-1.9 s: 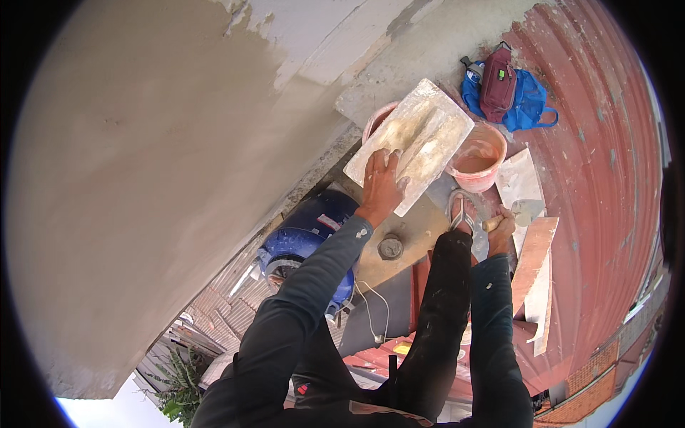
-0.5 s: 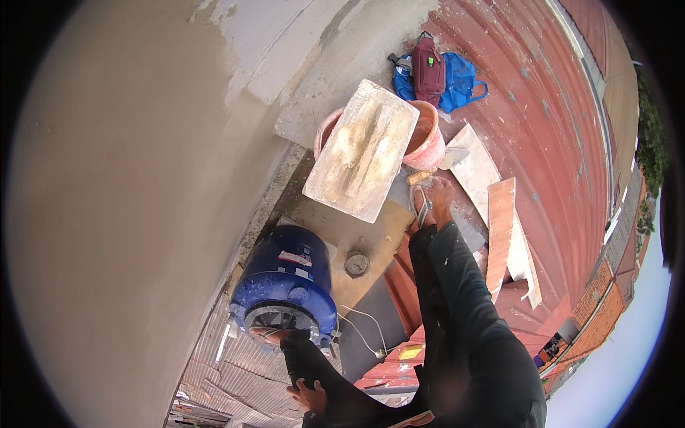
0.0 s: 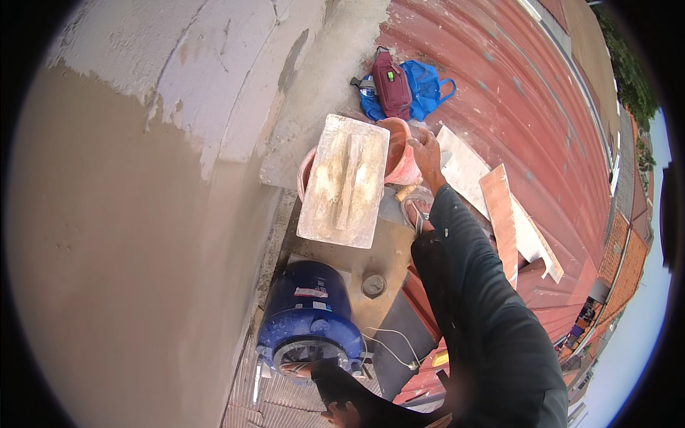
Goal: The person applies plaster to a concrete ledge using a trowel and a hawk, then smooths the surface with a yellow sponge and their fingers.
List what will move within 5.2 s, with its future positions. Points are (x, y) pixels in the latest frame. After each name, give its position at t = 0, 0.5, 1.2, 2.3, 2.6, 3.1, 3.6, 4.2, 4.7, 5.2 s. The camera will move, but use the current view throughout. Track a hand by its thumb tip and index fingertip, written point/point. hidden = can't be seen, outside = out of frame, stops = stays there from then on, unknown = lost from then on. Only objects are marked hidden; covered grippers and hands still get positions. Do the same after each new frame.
rectangular plastering hawk: (344, 181) (344, 181) (344, 181) (344, 181) (346, 179) (417, 158) (426, 137) (392, 122) stops
maroon waist bag: (391, 86) (391, 86) (410, 72) (474, 140) stops
left hand: (351, 401)/(334, 401) (362, 391)/(344, 395) (351, 392)/(335, 394) (352, 396)/(337, 397) (353, 397)/(338, 400) (349, 400)/(333, 402) (347, 398)/(330, 400) (350, 404)/(337, 404) (347, 407)/(333, 408) (338, 403)/(324, 405)
right hand: (409, 141)/(421, 128) (397, 115)/(411, 107) (439, 64)/(444, 61) (438, 145)/(445, 137) (336, 194)/(361, 160) (425, 168)/(434, 147) (432, 135)/(438, 114) (400, 120)/(395, 101) (343, 189)/(342, 178) (341, 176)/(345, 171)

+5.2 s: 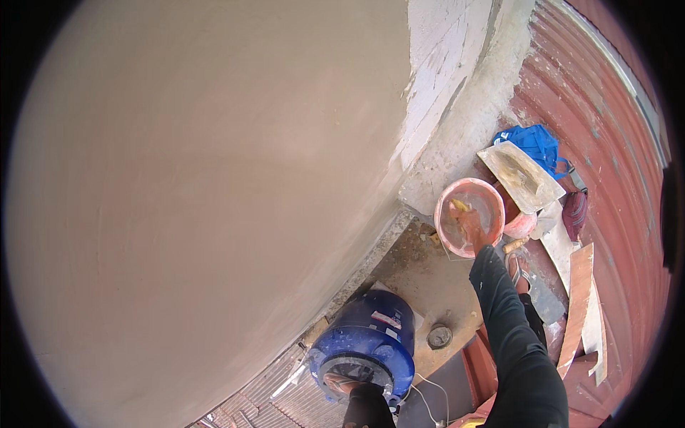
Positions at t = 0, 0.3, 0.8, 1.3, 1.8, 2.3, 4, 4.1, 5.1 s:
yellow sponge: (460, 207) (470, 197) hidden hidden hidden hidden hidden hidden hidden
left hand: (367, 425)/(352, 422) (368, 402)/(351, 398) (353, 407)/(323, 398) unknown
right hand: (463, 215)/(466, 212) (455, 198)/(457, 201) unknown

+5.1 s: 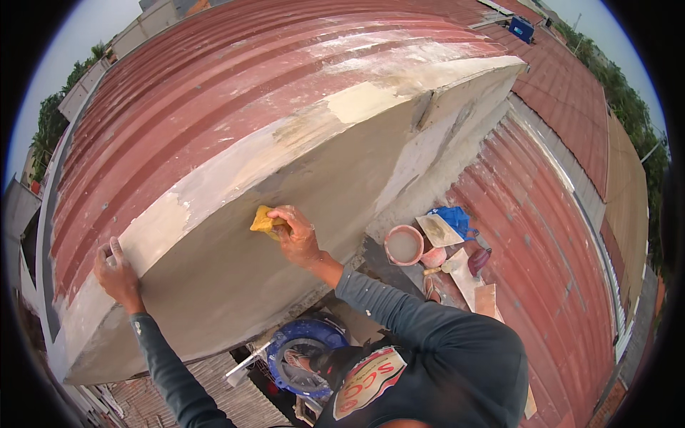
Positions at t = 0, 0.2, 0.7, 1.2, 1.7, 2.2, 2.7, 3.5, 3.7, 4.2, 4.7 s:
yellow sponge: (267, 221) (331, 180) (214, 171) (145, 211) (111, 274) (202, 216) (164, 271) (188, 261) (312, 169) (158, 296) (342, 169)
left hand: (113, 239)/(113, 249) (115, 235)/(114, 244) (138, 338)/(132, 335) (276, 371)/(269, 374) (292, 354)/(284, 356) (314, 386)/(310, 390) (293, 370)/(290, 373) (286, 373)/(284, 375) (306, 381)/(303, 385) (283, 353)/(279, 355) (298, 383)/(295, 385)
right hand: (277, 222)/(277, 209) (332, 177)/(344, 162) (209, 168)/(213, 155) (141, 211)/(139, 198) (112, 274)/(111, 260) (208, 213)/(195, 202) (183, 258)/(167, 267) (207, 255)/(196, 260) (316, 168)/(324, 161) (177, 294)/(166, 294) (351, 163)/(358, 159)

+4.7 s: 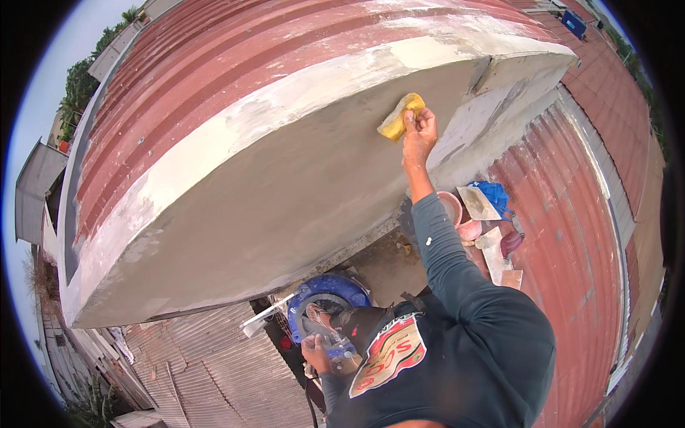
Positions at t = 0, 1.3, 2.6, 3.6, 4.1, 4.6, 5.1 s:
yellow sponge: (399, 117) (252, 125) (183, 139) (101, 229) (110, 256) (123, 267) (94, 292)
left hand: (318, 337)/(315, 340) (324, 318)/(321, 320) (323, 328)/(321, 331) (356, 341)/(355, 345) (362, 346)/(362, 350) (358, 342)/(358, 345) (359, 342)/(359, 345)
right hand: (409, 111)/(416, 109) (260, 117)/(259, 108) (171, 128)/(171, 121) (95, 235)/(90, 233) (106, 265)/(103, 267) (120, 258)/(120, 263) (95, 266)/(97, 277)

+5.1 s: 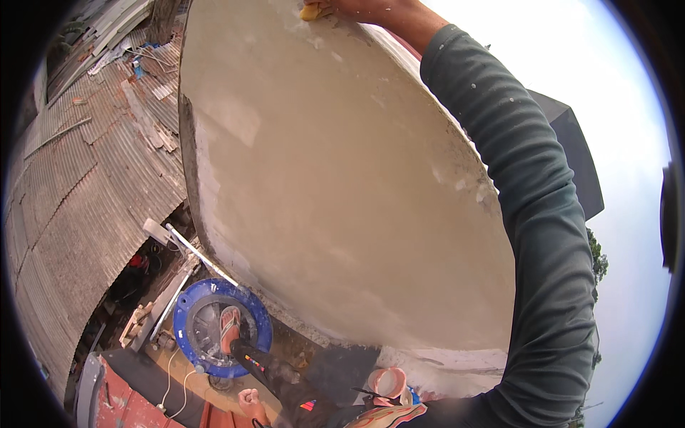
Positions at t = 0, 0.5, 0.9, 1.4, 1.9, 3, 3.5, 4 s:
yellow sponge: (311, 11) (470, 194) (311, 60) (456, 169) (511, 256) (506, 333) (481, 274) (501, 270)
left hand: (254, 389)/(250, 390) (258, 385)/(255, 386) (256, 399)/(253, 400) (260, 368)/(258, 369) (254, 386)/(252, 387) (253, 341)/(249, 341) (229, 357)/(225, 356) (248, 355)/(244, 354)
right hand: (364, 31)/(345, 28) (476, 193)/(473, 187) (342, 75)/(341, 74) (475, 177)/(465, 173) (517, 254)/(510, 251) (513, 331)/(517, 324) (481, 280)/(491, 277) (504, 277)/(509, 276)

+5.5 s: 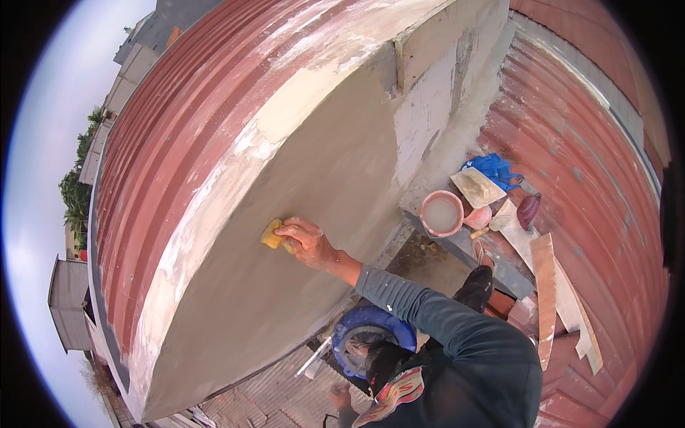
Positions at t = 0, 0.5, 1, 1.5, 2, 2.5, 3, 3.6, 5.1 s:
yellow sponge: (275, 234) (391, 62) (379, 36) (272, 106) (326, 29) (406, 1) (343, 10) (265, 119) (290, 106)
left hand: (349, 381)/(344, 382) (353, 375)/(347, 371) (364, 360)/(359, 360) (361, 358)/(356, 359) (151, 233)/(147, 241) (157, 258)/(153, 260) (177, 252)/(178, 260) (183, 254)/(183, 265) (184, 255)/(184, 263)
right hand: (295, 227)/(290, 221) (392, 57)/(396, 50) (365, 31)/(365, 24) (264, 108)/(257, 114) (283, 41)/(284, 39) outside (332, 3)/(325, 6) (260, 115)/(259, 125) (283, 108)/(283, 118)

